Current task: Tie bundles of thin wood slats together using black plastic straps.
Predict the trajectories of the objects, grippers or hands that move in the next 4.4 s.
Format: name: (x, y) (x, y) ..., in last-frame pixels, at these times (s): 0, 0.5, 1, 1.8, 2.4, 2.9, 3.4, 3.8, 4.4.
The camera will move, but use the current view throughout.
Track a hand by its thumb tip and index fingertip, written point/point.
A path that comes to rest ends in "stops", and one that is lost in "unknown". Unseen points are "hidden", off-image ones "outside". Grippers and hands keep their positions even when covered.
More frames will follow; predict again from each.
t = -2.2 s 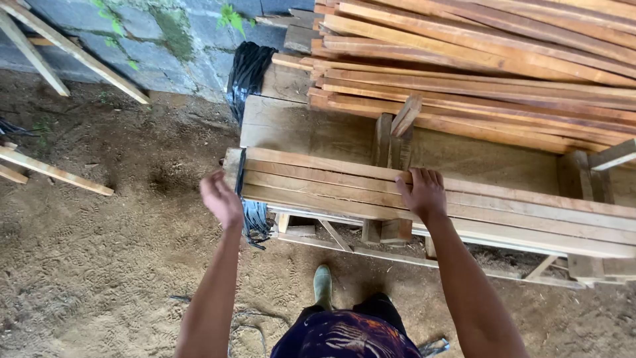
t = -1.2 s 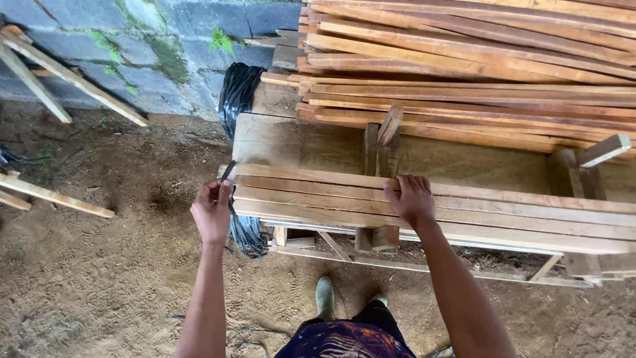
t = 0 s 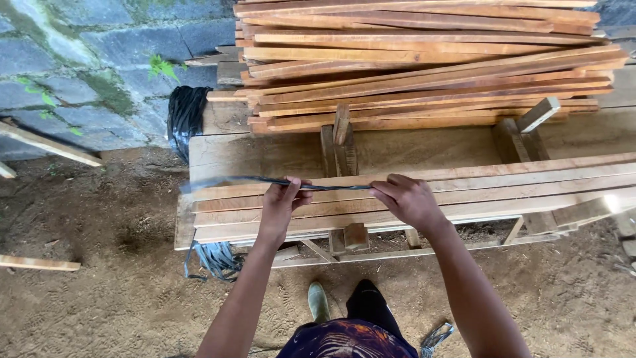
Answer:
black plastic strap: (333, 187) (361, 174) (399, 175) (386, 183) (377, 179) (377, 182) (382, 206) (381, 200) (370, 201)
left hand: (295, 180)/(297, 182) (352, 173)/(350, 171) (406, 232)/(401, 234) (382, 239)/(379, 235) (370, 248)/(370, 236) (377, 240)/(384, 236) (377, 255)/(384, 246) (384, 225)/(388, 217) (373, 182)/(369, 186)
right hand: (374, 190)/(370, 186) (373, 181)/(368, 173) (377, 167)/(378, 165) (373, 183)/(374, 188) (373, 177)/(367, 172) (374, 184)/(371, 168) (382, 197)/(381, 192) (383, 180)/(377, 171) (373, 164)/(370, 166)

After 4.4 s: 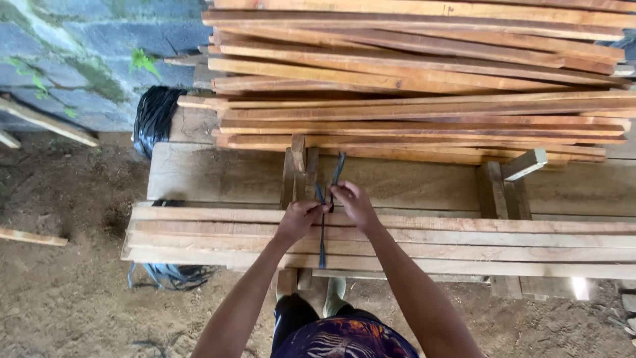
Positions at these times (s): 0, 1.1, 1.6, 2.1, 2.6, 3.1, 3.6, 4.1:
left hand: (325, 209)/(321, 212) (321, 203)/(319, 202) (325, 217)/(315, 209) (318, 213)/(308, 210) (320, 217)/(307, 209) (320, 216)/(319, 218) (318, 201)/(318, 202) (317, 196)/(317, 200)
right hand: (331, 187)/(330, 188) (325, 203)/(324, 196) (325, 198)/(325, 203) (329, 202)/(328, 196) (322, 208)/(320, 206) (321, 202)/(316, 199) (327, 206)/(327, 203) (323, 212)/(320, 198)

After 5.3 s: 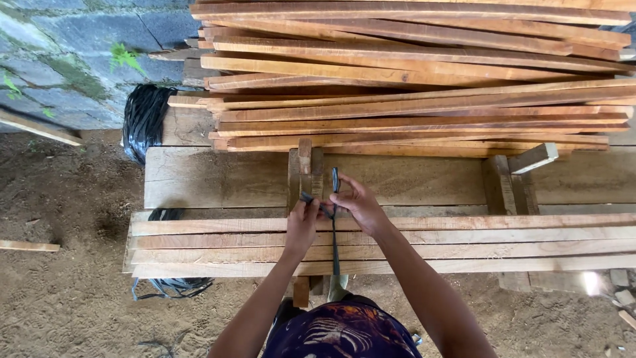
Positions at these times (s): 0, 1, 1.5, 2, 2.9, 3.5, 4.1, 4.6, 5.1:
bundle of thin wood slats: (409, 246) (409, 246) (401, 245) (394, 247) (402, 247) (393, 244) (402, 253) (398, 251) (405, 253)
black plastic strap: (334, 237) (327, 236) (326, 241) (323, 241) (333, 243) (320, 241) (331, 250) (325, 246) (331, 249)
left hand: (315, 200)/(323, 204) (318, 208)/(313, 223) (311, 213)/(310, 230) (306, 190)/(307, 207) (318, 211)/(316, 228) (307, 207)/(305, 226) (317, 220)/(316, 237) (319, 202)/(315, 222) (318, 219)/(314, 239)
right hand: (331, 195)/(338, 175) (324, 172)/(323, 182) (324, 187)/(330, 194) (341, 180)/(338, 188) (330, 189)/(333, 198) (334, 179)/(334, 181) (331, 191)/(331, 201) (342, 180)/(344, 189) (334, 180)/(335, 191)

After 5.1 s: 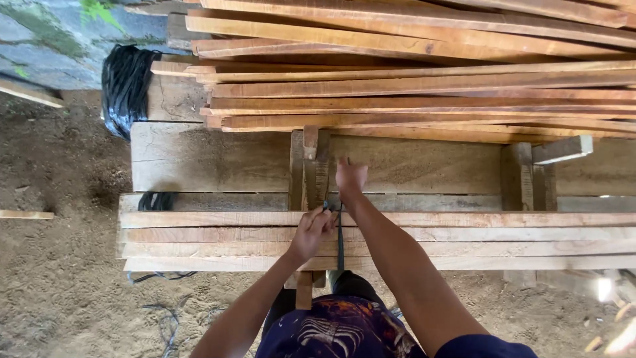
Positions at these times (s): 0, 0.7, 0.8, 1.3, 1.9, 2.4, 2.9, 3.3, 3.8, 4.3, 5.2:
black plastic strap: (340, 235) (337, 225) (340, 224) (335, 230) (337, 232) (337, 235) (333, 226) (333, 225) (333, 223) (341, 234) (338, 239)
left hand: (329, 207)/(324, 229) (326, 198)/(327, 216) (326, 198)/(327, 218) (325, 203)/(325, 225) (324, 203)/(325, 223) (325, 205)/(320, 223) (310, 198)/(314, 214) (311, 197)/(321, 211) (335, 210)/(331, 212) (341, 204)/(337, 212) (340, 214)/(336, 211)
right hand: (342, 160)/(342, 171) (340, 158)/(338, 167) (339, 157)/(338, 166) (334, 162)/(336, 173) (338, 163)/(336, 175) (345, 167)/(351, 176) (335, 229)/(332, 221) (338, 222)/(334, 212) (339, 218)/(334, 212) (362, 216)/(347, 217) (337, 214)/(342, 193)

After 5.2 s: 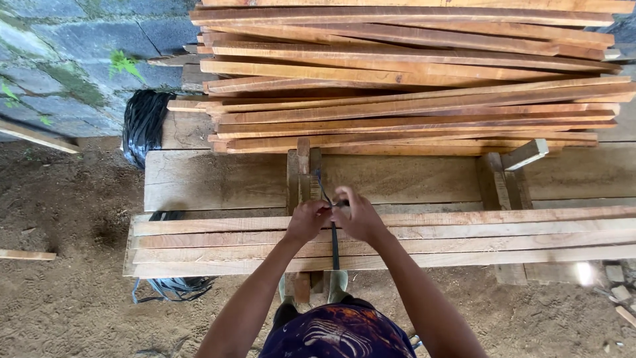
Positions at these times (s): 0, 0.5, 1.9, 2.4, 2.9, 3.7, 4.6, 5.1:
left hand: (335, 214)/(332, 212) (335, 211)/(334, 210) (333, 213)/(328, 206) (327, 212)/(324, 207) (328, 214)/(329, 209) (328, 216)/(324, 221) (307, 206)/(307, 206) (292, 212)/(288, 214)
right hand: (331, 207)/(335, 190) (340, 209)/(340, 199) (335, 214)/(330, 204) (333, 211)/(339, 216) (335, 207)/(335, 213) (332, 194)/(335, 188) (353, 192)/(361, 201) (366, 210)/(380, 213)

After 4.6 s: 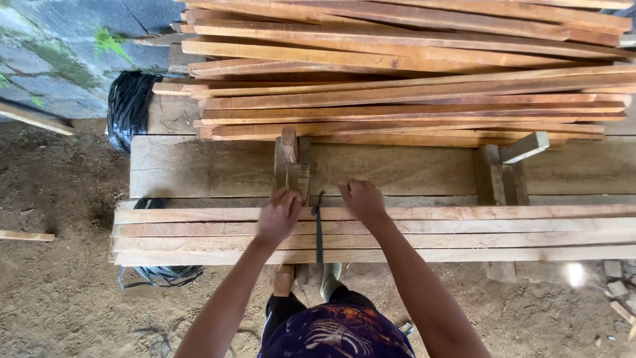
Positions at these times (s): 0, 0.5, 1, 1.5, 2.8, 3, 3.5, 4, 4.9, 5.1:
bundle of thin wood slats: (397, 235) (402, 232) (396, 230) (394, 222) (404, 213) stops
black plastic strap: hidden hidden hidden hidden (113, 244) (105, 252) (24, 312) (209, 274) (442, 253) (448, 248)
left hand: (296, 198)/(297, 199) (281, 204)/(277, 206) (278, 216)/(278, 199) (269, 246)/(265, 223) (110, 255)/(120, 248) (99, 256)/(112, 249) outside/(14, 312) (215, 284)/(218, 274) (407, 251)/(407, 252) (444, 242)/(443, 241)
right hand: (344, 186)/(352, 195) (357, 205)/(371, 209) (358, 210)/(366, 202) (346, 218)/(362, 199) (350, 213)/(366, 194) (349, 214)/(366, 196) (350, 215)/(367, 197) (351, 227)/(356, 213) (500, 251)/(498, 243) (477, 265)/(485, 228)

